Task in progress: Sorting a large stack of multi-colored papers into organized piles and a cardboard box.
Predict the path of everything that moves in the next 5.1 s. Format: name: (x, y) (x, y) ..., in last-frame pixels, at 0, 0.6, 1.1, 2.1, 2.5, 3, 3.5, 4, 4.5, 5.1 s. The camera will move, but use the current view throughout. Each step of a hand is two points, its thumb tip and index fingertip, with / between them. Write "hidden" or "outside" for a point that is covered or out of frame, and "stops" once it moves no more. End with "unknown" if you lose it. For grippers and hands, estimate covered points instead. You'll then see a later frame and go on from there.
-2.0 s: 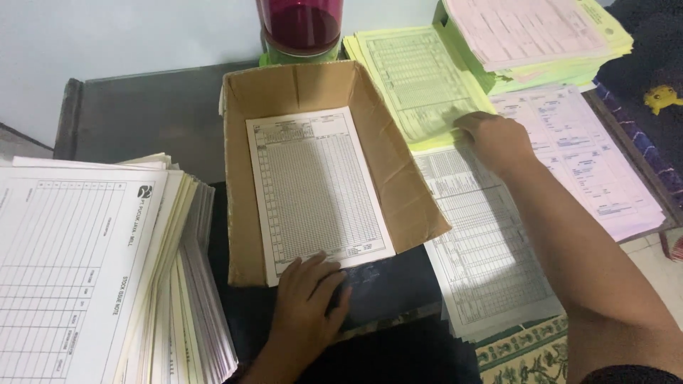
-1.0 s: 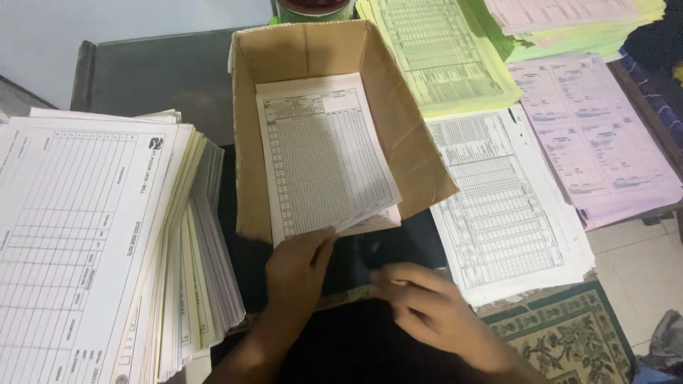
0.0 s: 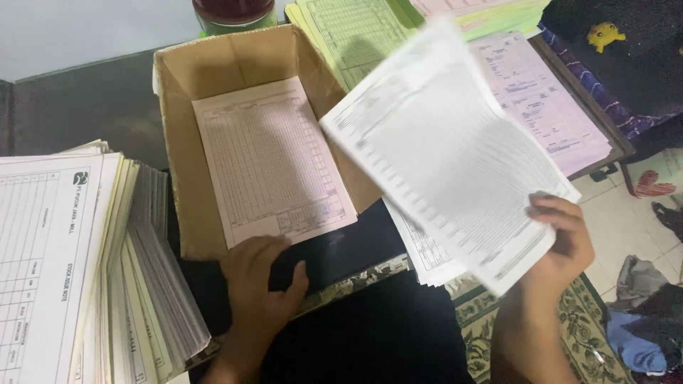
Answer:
white grid form sheet: (448, 160) (446, 178) (456, 168) (440, 161) stops
pink form sheet: (273, 162) (273, 162) (273, 162) (266, 172) (264, 174) (275, 188) (312, 197) (464, 95) (532, 82) (534, 103)
left hand: (302, 267)/(286, 244) (304, 256)/(297, 240) (306, 256)/(299, 240) (290, 250)/(291, 230) (294, 247)/(283, 226) (300, 276)/(301, 265) (317, 312)/(317, 308) (312, 259)/(304, 236) stops
right hand: (508, 225)/(532, 218) (494, 229)/(493, 211) (510, 220)/(513, 205) (462, 262)/(462, 232) (353, 295)/(342, 279) (350, 260)/(340, 227) (379, 230)/(351, 216) (500, 121)/(508, 102) (617, 101)/(591, 98) (596, 114)/(593, 75)

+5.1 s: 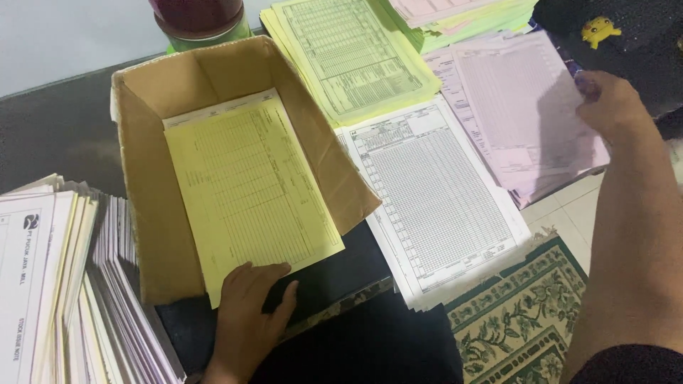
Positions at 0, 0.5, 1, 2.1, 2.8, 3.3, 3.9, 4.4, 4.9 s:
pink form sheet: (525, 109) (507, 108) (507, 108) (515, 117) stops
yellow form sheet: (252, 194) (252, 194) (252, 194) (242, 206) (290, 176) (385, 39) (360, 72) (341, 60) (341, 60)
left hand: (294, 291)/(286, 270) (294, 292)/(285, 272) (295, 288)/(286, 268) (273, 297)/(273, 278) (281, 298)/(275, 286) (290, 292)/(280, 274) (293, 294)/(284, 274) (296, 294)/(287, 274) (297, 296)/(289, 277)
right hand: (590, 118)/(585, 77) (553, 105)/(548, 75) (501, 124)/(514, 101) (348, 275)/(317, 254) (364, 207)/(356, 212) (446, 104)/(440, 91) (430, 121)/(422, 107) (414, 129)/(417, 111) (401, 142)/(401, 129)

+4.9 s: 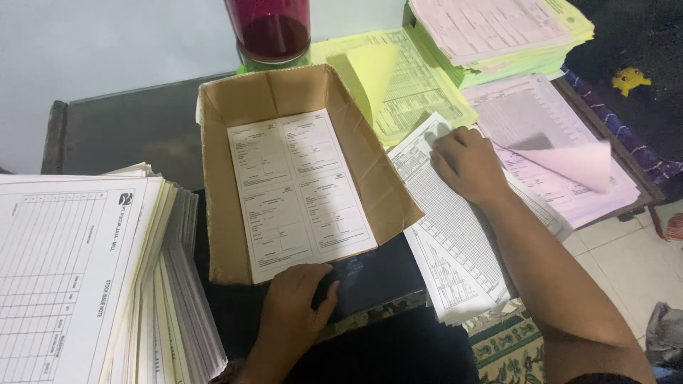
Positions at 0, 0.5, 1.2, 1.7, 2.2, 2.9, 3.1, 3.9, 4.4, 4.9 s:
left hand: (334, 291)/(328, 272) (335, 290)/(329, 270) (400, 323)/(404, 289) (431, 322)/(439, 302) (438, 325)/(447, 310) (431, 318)/(438, 298) (433, 317)/(436, 282) (433, 313)/(436, 265) (419, 303)/(420, 264) (419, 303)/(422, 270)
right hand: (437, 159)/(437, 147) (451, 220)/(440, 178) (469, 247)/(463, 207) (499, 318)/(477, 286) (536, 296)/(516, 268) (446, 333)/(444, 276) (460, 336)/(463, 265) (479, 327)/(479, 282) (490, 308)/(480, 280) (512, 294)/(503, 272)

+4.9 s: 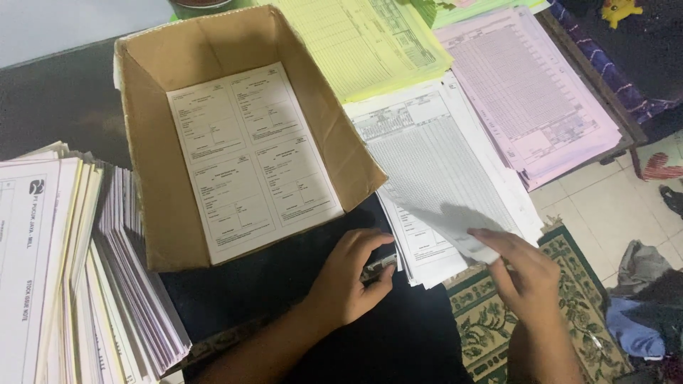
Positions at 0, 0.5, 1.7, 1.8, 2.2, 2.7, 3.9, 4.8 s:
bunch of white forms: hidden (422, 218) (454, 189) (420, 168) (256, 179) (247, 171) (265, 212) (260, 211)
white four-panel form sheets: hidden (438, 183) (438, 183) (438, 183) (438, 183) (438, 183) (438, 183) (424, 177)
left hand: (389, 273)/(390, 239) (385, 258)/(388, 237) (345, 281)/(355, 255) (308, 284)/(309, 248) (212, 277)/(171, 237) (217, 259)/(147, 222) (235, 270)/(214, 222) (232, 273)/(211, 223)
right hand: (488, 257)/(479, 234) (448, 328)/(438, 311) (485, 293)/(489, 292) (443, 280)/(445, 297) (347, 227)/(351, 201) (334, 223)/(337, 176) (400, 246)/(414, 212) (449, 232)/(443, 216)

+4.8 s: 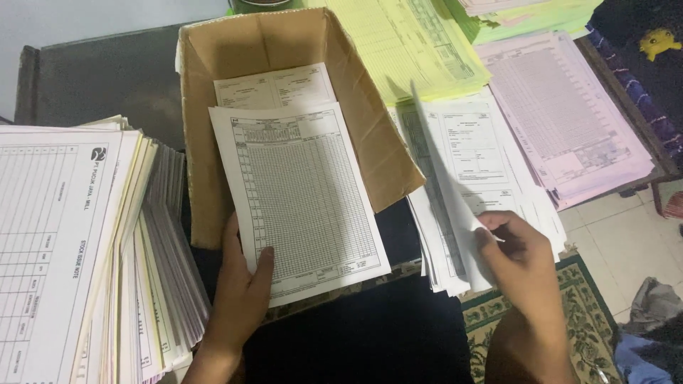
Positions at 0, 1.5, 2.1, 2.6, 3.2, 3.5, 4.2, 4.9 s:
bunch of white forms: (299, 201) (296, 221) (288, 218) (294, 158) (302, 146) (299, 146) (305, 133) (357, 161)
white four-panel form sheets: (470, 181) (279, 230) (288, 230) (295, 191) (296, 164) (292, 164) (298, 142) (347, 166)
left hand: (268, 256)/(252, 207) (252, 253)/(247, 209) (245, 277)/(230, 225) (254, 266)/(214, 222) (256, 227)/(201, 178) (253, 226)/(203, 183) (264, 234)/(230, 198) (252, 249)/(234, 225)
right hand: (479, 240)/(474, 224) (303, 325)/(272, 265) (389, 254)/(386, 215) (389, 228)/(392, 206) (368, 208)/(374, 157) (373, 209)/(377, 167) (358, 206)/(366, 172) (380, 234)/(388, 180)

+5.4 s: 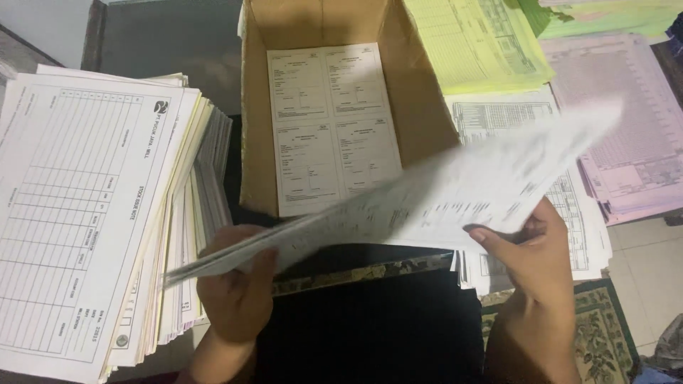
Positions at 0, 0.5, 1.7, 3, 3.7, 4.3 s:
bunch of white forms: (411, 203) (381, 200) (435, 204) (337, 220) (485, 265) (407, 190)
white four-panel form sheets: (411, 203) (381, 200) (435, 204) (411, 235) (409, 210) (407, 190)
left hand: (273, 253)/(262, 232) (276, 233)/(255, 217) (357, 220)/(342, 173) (312, 198)/(279, 159) (348, 230)/(274, 210) (314, 247)/(290, 221)
right hand: (481, 235)/(498, 201) (479, 220)/(494, 189) (566, 184)/(540, 143) (445, 226)/(475, 185) (548, 242)/(567, 197) (492, 233)/(512, 204)

